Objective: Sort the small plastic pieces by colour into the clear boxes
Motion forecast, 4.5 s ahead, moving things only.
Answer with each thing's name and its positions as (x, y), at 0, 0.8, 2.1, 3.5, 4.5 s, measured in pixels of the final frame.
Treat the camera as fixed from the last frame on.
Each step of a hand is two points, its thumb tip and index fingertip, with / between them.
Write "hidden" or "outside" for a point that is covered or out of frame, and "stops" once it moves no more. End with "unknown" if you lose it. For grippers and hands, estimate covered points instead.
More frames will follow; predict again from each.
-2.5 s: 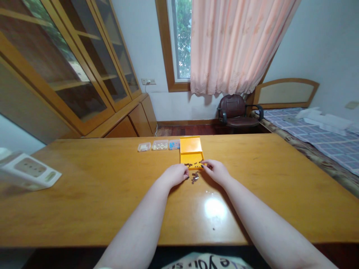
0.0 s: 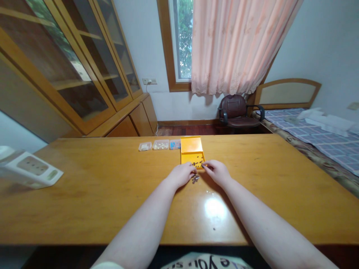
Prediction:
left hand: (194, 174)/(196, 174) (191, 171)/(192, 170) (188, 165)/(189, 163) (189, 167)/(190, 167) (191, 168)/(192, 168)
right hand: (204, 166)/(201, 166) (200, 178)/(197, 178) (203, 177)/(198, 177) (201, 178)/(200, 180) (201, 179)/(201, 181)

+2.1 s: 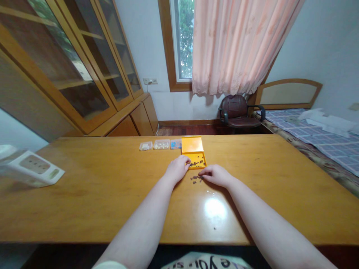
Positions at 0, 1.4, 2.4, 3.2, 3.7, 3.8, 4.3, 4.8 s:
left hand: (189, 164)/(190, 163) (190, 166)/(191, 166) (192, 167)/(193, 168) (196, 177)/(198, 177) (192, 166)/(193, 164) (192, 172)/(193, 171) (193, 184)/(193, 183) (193, 183)/(193, 183)
right hand: (203, 177)/(199, 176) (202, 178)/(201, 179) (202, 179)/(201, 180) (205, 165)/(203, 164) (199, 181)/(196, 181) (198, 183)/(195, 181) (197, 182)/(196, 184) (207, 164)/(205, 161)

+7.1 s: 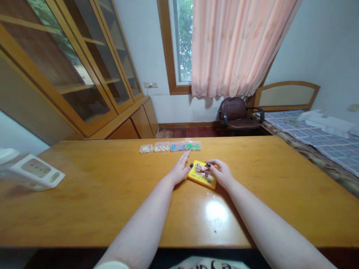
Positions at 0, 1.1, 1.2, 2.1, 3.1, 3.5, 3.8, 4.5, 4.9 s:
yellow hinged plastic case: (203, 174) (194, 162) stops
clear box of green pieces: (194, 146) (194, 146) (194, 146) (198, 148) (190, 158) (195, 160) stops
clear box of blue pieces: (178, 146) (178, 146) (178, 146) (178, 146) (178, 146) (178, 146) (179, 146) (179, 148) (195, 155)
left hand: (193, 165)/(191, 150) (188, 164)/(186, 155) (188, 164)/(186, 155) (188, 165)/(186, 157) (193, 169)/(185, 153) (176, 155)/(178, 152) (178, 155)/(177, 145) (179, 153)/(175, 146) (191, 161)/(193, 151)
right hand: (208, 165)/(206, 165) (207, 157)/(205, 153) (208, 154)/(208, 148) (206, 153)/(206, 145) (197, 167)/(196, 151) (218, 143)/(210, 144) (205, 157)/(205, 151) (199, 165)/(201, 151) (200, 166)/(199, 152)

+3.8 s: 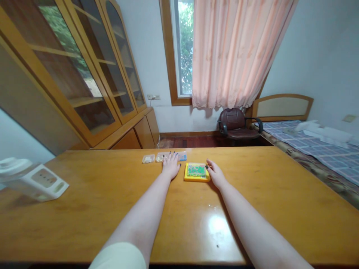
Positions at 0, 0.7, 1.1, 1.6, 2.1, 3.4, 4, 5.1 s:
clear box of blue pieces: (181, 157) (180, 159) (196, 166) stops
clear box of white pieces: (161, 157) (161, 157) (161, 157) (161, 157) (168, 159) (197, 164) stops
small clear plastic box: (149, 158) (149, 158) (149, 158) (149, 158) (149, 158) (149, 158) (148, 159) (195, 156)
left hand: (179, 165)/(179, 156) (180, 164)/(176, 157) (192, 172)/(194, 162) (175, 162)/(169, 153) (172, 164)/(168, 156) (194, 169)/(196, 161) (151, 162)/(143, 156) (193, 162)/(195, 154)
right hand: (206, 167)/(205, 161) (200, 175)/(202, 162) stops

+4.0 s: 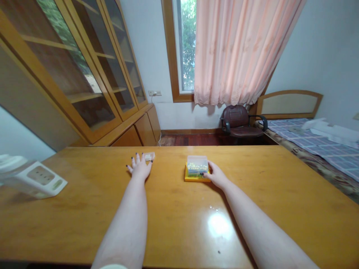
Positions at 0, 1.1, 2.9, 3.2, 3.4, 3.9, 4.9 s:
yellow hinged plastic case: (197, 177) (197, 177) (208, 168) (223, 163) (233, 162) (251, 162) (257, 164)
clear box of green pieces: (197, 174) (197, 174) (209, 164) (226, 160) (235, 159) (254, 159) (258, 160)
clear box of blue pieces: (197, 170) (197, 170) (210, 161) (227, 156) (237, 156) (256, 156) (260, 156)
clear box of white pieces: (197, 163) (197, 163) (211, 156) (229, 152) (239, 152) (258, 152) (263, 152)
small clear plastic box: (148, 157) (197, 156) (213, 152) (230, 148) (240, 147) (260, 148) (264, 148)
left hand: (151, 160)/(143, 154) (194, 162)/(197, 153) (173, 159)/(169, 156) (172, 158)/(169, 156) (172, 158)/(170, 156) (172, 158)/(170, 156) (177, 161)/(176, 158)
right hand: (204, 174)/(201, 162) (203, 174)/(201, 161) (207, 171)/(218, 157) (221, 165)/(239, 158) (229, 163)/(251, 160) (246, 163)/(271, 163) (248, 169)/(274, 172)

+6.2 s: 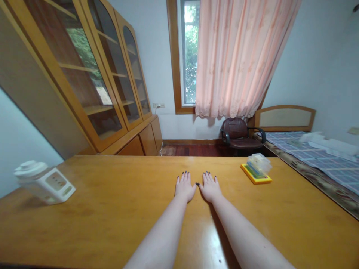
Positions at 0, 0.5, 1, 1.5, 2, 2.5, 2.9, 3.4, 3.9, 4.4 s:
small clear plastic box: (261, 159) (261, 159) (261, 159) (262, 156) (223, 165) (197, 176) (199, 177) (197, 175) (198, 173) (196, 172)
right hand: (199, 183)/(204, 174) (199, 182)/(203, 173) (199, 183)/(202, 174) (251, 156)/(256, 150) (222, 165)/(219, 162) (199, 179)/(194, 174) (201, 178)/(196, 174) (204, 177)/(198, 174) (202, 175)/(199, 171) (198, 179)/(199, 168)

